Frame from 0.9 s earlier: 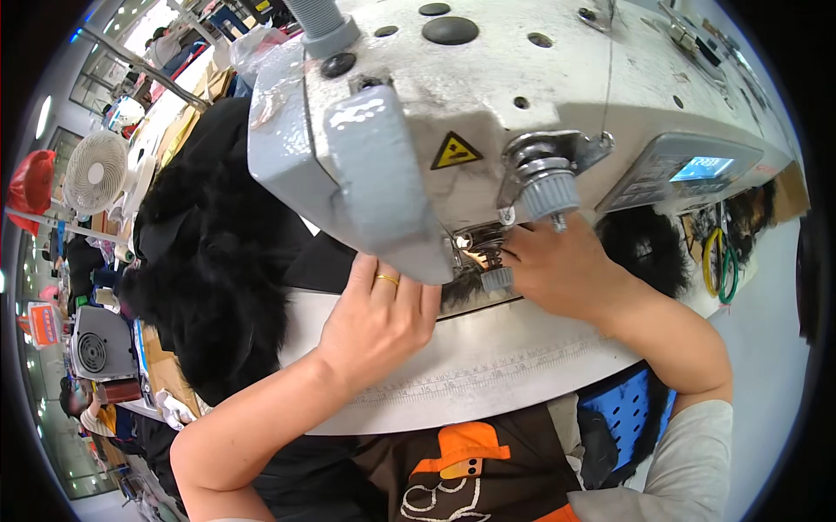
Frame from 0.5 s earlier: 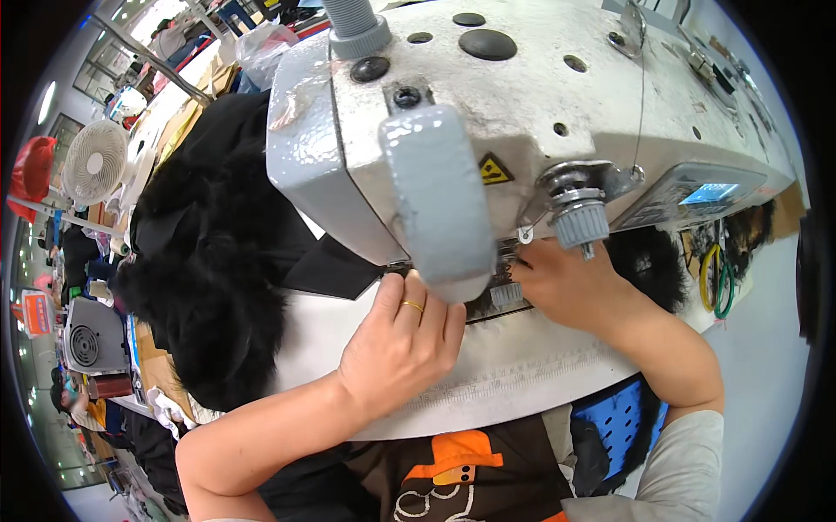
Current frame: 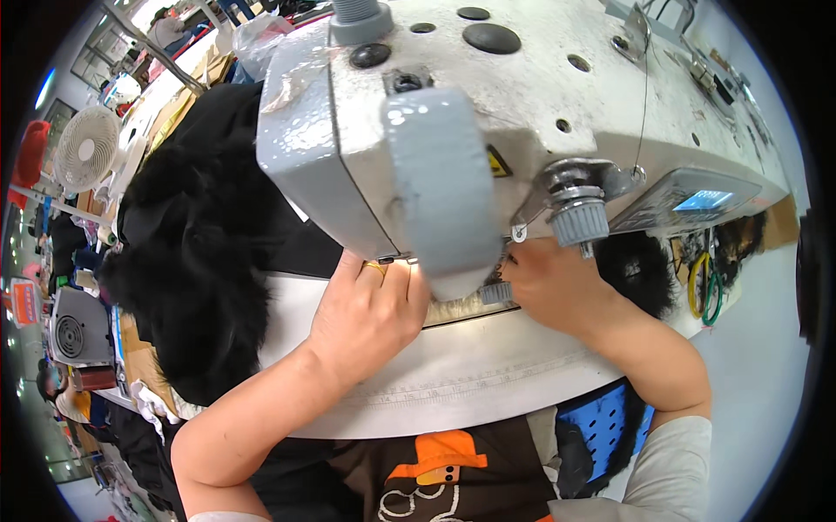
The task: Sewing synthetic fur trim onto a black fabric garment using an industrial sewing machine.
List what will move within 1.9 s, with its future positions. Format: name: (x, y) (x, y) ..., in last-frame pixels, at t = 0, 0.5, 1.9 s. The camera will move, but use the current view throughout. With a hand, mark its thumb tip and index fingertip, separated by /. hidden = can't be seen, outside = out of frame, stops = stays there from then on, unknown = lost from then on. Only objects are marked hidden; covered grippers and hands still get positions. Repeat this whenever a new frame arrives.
black fabric piece with fur trim: (320, 252) (321, 245) (253, 134)
left hand: (390, 299)/(392, 293) (396, 294)/(396, 299) (275, 180)/(266, 180)
right hand: (505, 273)/(499, 260) (502, 257)/(505, 250) (469, 273)/(464, 255)

